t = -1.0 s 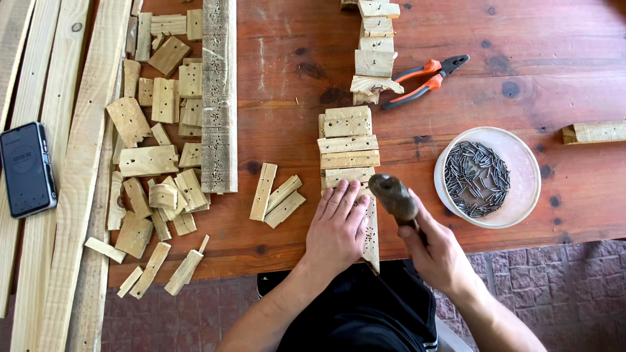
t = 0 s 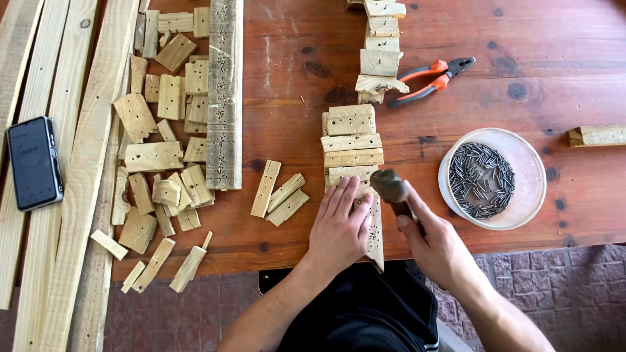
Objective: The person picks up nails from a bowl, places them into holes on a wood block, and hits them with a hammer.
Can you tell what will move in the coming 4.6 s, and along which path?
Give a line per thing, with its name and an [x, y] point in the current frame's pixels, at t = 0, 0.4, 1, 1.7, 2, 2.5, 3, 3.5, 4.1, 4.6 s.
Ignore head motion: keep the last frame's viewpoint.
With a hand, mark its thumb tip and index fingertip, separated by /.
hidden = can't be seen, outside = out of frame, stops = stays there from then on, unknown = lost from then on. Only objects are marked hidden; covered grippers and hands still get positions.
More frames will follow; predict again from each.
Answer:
hammer with yellow handle: [399, 202] [398, 202] [421, 174] [411, 163] stops
small narrow wood piece with thin tip: [189, 268] [189, 268] [189, 268] [189, 268] [189, 268] [241, 213] stops
round plastic bowl of nails: [492, 178] [492, 178] [492, 178] [492, 178] [492, 178] [492, 178] [492, 178] [492, 178] [470, 190] [482, 189]
left hand: [370, 215]/[371, 196] [368, 213]/[371, 195] [331, 246]/[331, 236] [273, 238]/[274, 229] [230, 253]/[222, 241] [241, 228]/[233, 210] [303, 226]/[297, 210] [403, 227]/[403, 209] [466, 192]/[470, 196] [458, 198]/[454, 205]
right hand: [403, 220]/[403, 183] [401, 218]/[400, 177] [416, 189]/[420, 175] [403, 184]/[411, 171] [372, 197]/[375, 190] [283, 232]/[284, 226] [338, 228]/[338, 223] [457, 220]/[466, 207] [446, 238]/[450, 234] [468, 236]/[468, 240]

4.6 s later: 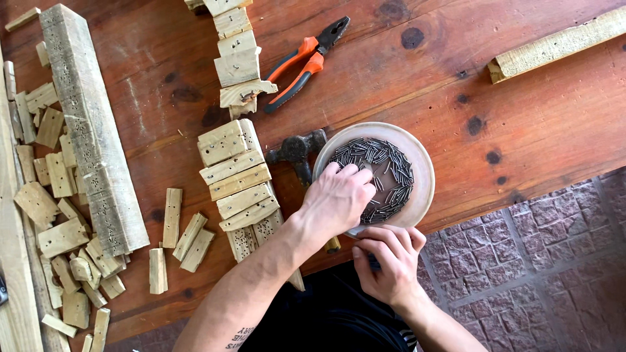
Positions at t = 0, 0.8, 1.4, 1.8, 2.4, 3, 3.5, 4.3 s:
left hand: [360, 193]/[362, 199] [371, 192]/[370, 200] [387, 177]/[388, 185] [392, 178]/[395, 177] [388, 172]/[386, 168] [391, 179]/[389, 173] [350, 193]/[355, 186] [343, 205]/[346, 203]
right hand: [358, 243]/[359, 247] [353, 246]/[356, 248] [355, 247]/[358, 249] [357, 247]/[358, 249] [358, 247]/[359, 248] [356, 245]/[360, 248] [367, 253]/[366, 253] [367, 154]/[364, 142]

